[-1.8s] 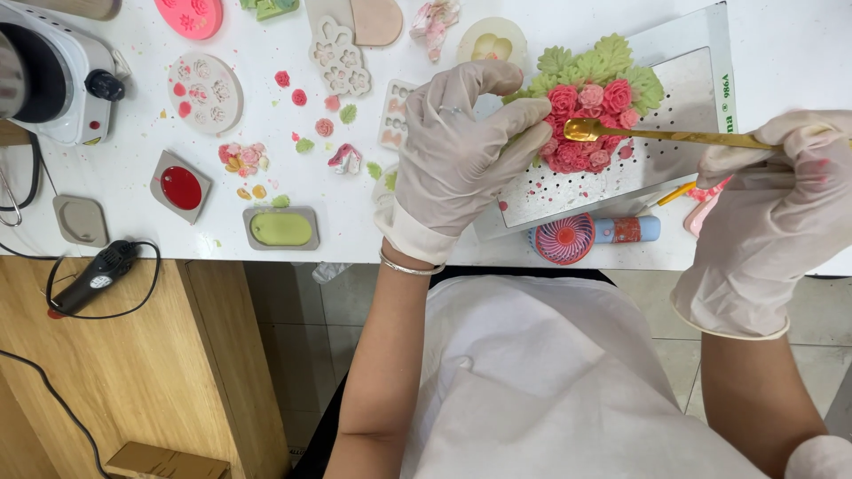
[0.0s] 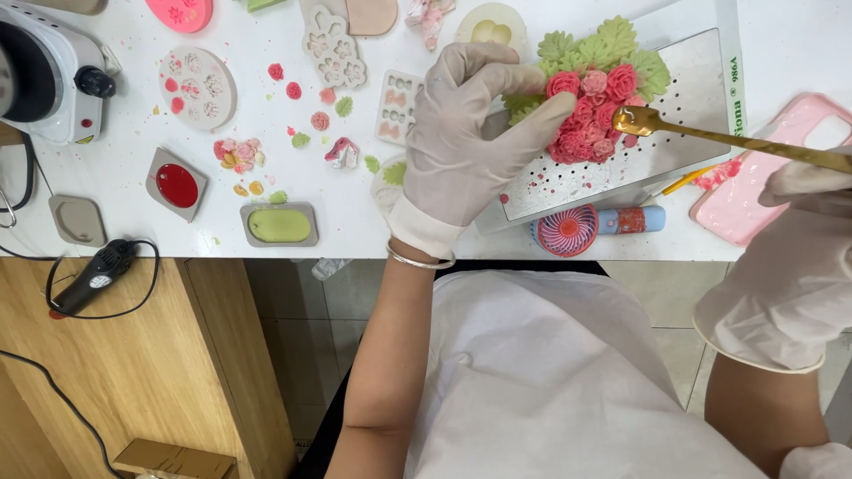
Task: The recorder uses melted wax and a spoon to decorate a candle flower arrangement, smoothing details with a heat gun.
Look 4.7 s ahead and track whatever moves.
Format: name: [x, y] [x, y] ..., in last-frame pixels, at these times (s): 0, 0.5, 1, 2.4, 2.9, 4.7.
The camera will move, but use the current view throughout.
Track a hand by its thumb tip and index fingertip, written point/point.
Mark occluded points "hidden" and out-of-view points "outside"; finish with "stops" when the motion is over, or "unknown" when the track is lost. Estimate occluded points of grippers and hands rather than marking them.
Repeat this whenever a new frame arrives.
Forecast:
gold long-handled spoon: hidden hidden [737, 151] [641, 180] [633, 174] [775, 172]
left hand: [566, 113]/[539, 86] [555, 105]/[532, 95] [546, 104]/[533, 92] [545, 124]/[540, 92] [543, 123]/[540, 92] [545, 110]/[532, 85]

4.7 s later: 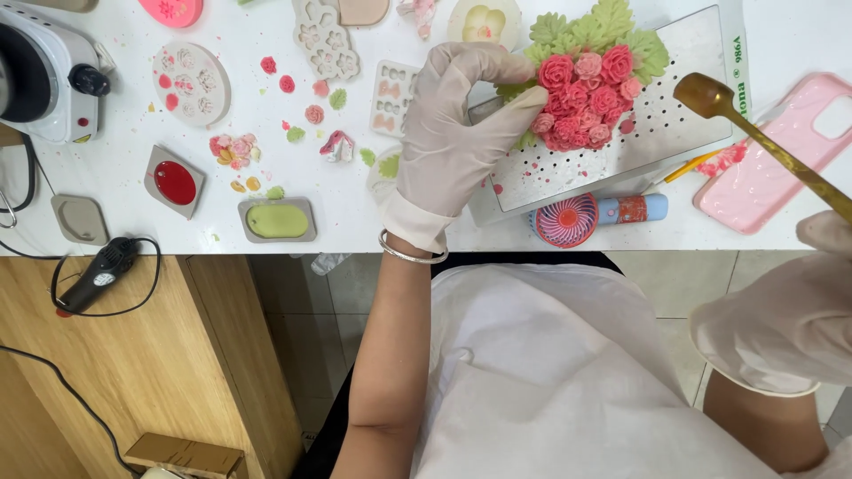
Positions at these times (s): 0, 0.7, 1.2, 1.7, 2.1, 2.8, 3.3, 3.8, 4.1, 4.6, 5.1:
gold long-handled spoon: [779, 153] [467, 155] [138, 158] outside outside outside [26, 77] outside outside stops
steel melting pot with wire handle: outside outside outside [27, 104] outside [9, 93] [11, 89] outside outside outside outside
black heat gun with red nozzle: [96, 277] [96, 277] [96, 277] [96, 277] [96, 277] [96, 277] [96, 277] [96, 277] [96, 277] [147, 291] [80, 311]
left hand: [539, 99]/[525, 73] [481, 110]/[437, 56] [122, 243]/[67, 246] [109, 177]/[131, 178] [99, 178]/[119, 185] [125, 175]/[140, 180] [149, 173]/[138, 176] [125, 167]/[141, 175] [98, 177]/[119, 175] [188, 290]/[147, 262] [128, 295]/[75, 285]

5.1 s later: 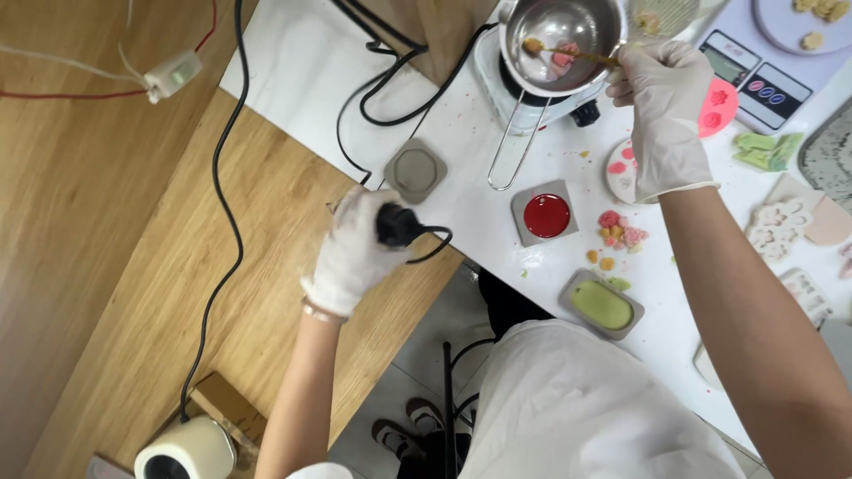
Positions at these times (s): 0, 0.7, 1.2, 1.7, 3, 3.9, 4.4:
gold long-handled spoon: [583, 56] [615, 40] [619, 55] [588, 55] stops
black heat gun with red nozzle: [379, 221] [425, 31] [358, 106] [287, 195] [587, 191] [558, 225] [582, 234]
orange power strip: outside outside outside outside [306, 48] outside outside
left hand: [409, 237]/[393, 194] [485, 37]/outside [389, 85]/[316, 54] [314, 170]/[233, 209] [296, 30]/[286, 26] outside outside
right hand: [627, 46]/[631, 53] [610, 23]/[606, 31] [638, 37]/[638, 46] [640, 100]/[675, 59] [573, 215]/[616, 199] [523, 245]/[568, 232] [541, 254]/[584, 235]

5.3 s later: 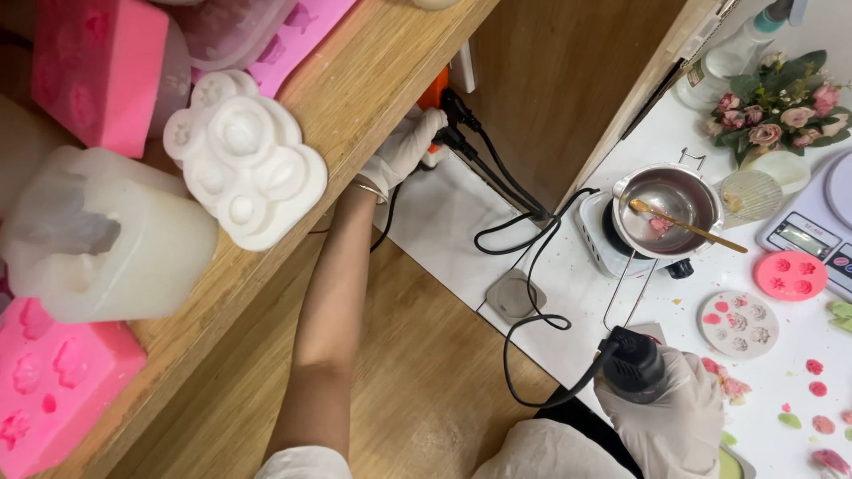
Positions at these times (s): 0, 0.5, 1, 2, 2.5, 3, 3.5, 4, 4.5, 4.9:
gold long-handled spoon: [687, 226] [687, 226] [679, 239] [668, 256] [662, 231] [691, 244] [689, 241] [689, 240] [674, 249] [675, 245]
black heat gun with red nozzle: [635, 366] [662, 364] [684, 244] [646, 182] [622, 174] [627, 174] [627, 172] [629, 173] stops
left hand: [444, 111]/[430, 146] [436, 113]/[424, 112] [721, 430]/[668, 349] [695, 180]/[646, 152] [663, 163]/[617, 141] [666, 167]/[620, 142] [666, 165]/[621, 149] [670, 167]/[625, 145] [679, 170]/[633, 146] [678, 171]/[633, 150]
right hand: [601, 379]/[634, 357] [592, 358]/[633, 339] [632, 256]/[707, 217] [680, 264]/[686, 265] [683, 218]/[670, 222] [724, 232]/[698, 237] [726, 230]/[697, 235] [730, 228]/[694, 236] [701, 229]/[676, 246] [696, 233]/[677, 242]

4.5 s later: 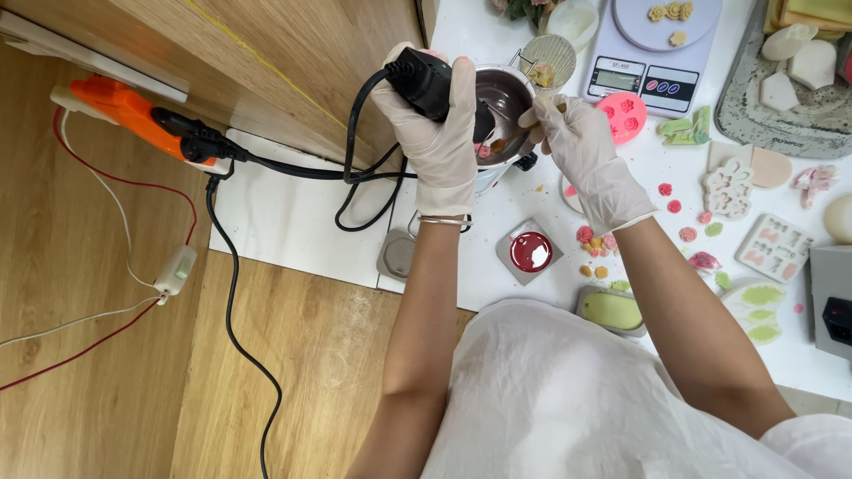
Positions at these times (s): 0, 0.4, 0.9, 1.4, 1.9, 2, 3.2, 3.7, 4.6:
gold long-handled spoon: [531, 122] [529, 120] [522, 126] [519, 138] [531, 115] [529, 124] [538, 115] [519, 118] [532, 129]
left hand: [468, 67]/[417, 57] [465, 71]/[414, 65] [469, 72]/[415, 63] [470, 71]/[416, 66] [470, 75]/[406, 58] [471, 74]/[404, 56] [475, 80]/[415, 64] [460, 75]/[397, 58] [474, 78]/[409, 60]
right hand: [541, 96]/[529, 121] [535, 105]/[527, 118] [524, 112]/[516, 124] [525, 131]/[518, 139] [539, 104]/[535, 108] [536, 109]/[529, 118] [537, 117]/[529, 126] [523, 130]/[518, 121] [540, 123]/[533, 130]

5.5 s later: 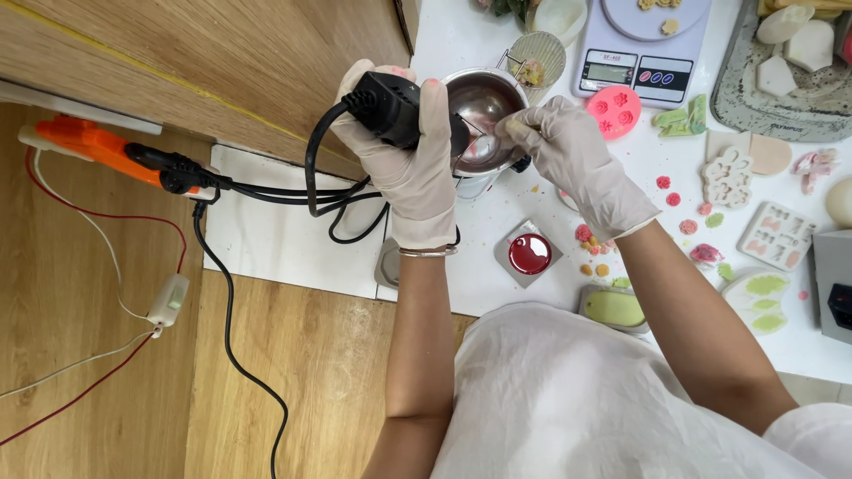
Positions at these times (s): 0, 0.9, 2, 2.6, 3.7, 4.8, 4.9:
gold long-handled spoon: [506, 128] [515, 129] [515, 142] [508, 126] [520, 141] [546, 115] [548, 115]
black heat gun with red nozzle: [402, 114] [396, 116] [426, 120] [405, 121] [408, 122] [391, 173] [364, 227]
left hand: [439, 88]/[375, 74] [433, 90]/[367, 75] [469, 98]/[395, 78] [444, 95]/[373, 80] [445, 95]/[375, 82] [388, 149]/[299, 136] [337, 214]/[277, 179]
right hand: [513, 121]/[509, 126] [524, 118]/[519, 120] [526, 119]/[522, 135] [506, 129]/[508, 135] [531, 114]/[528, 130] [560, 110]/[548, 118] [563, 111]/[552, 117]

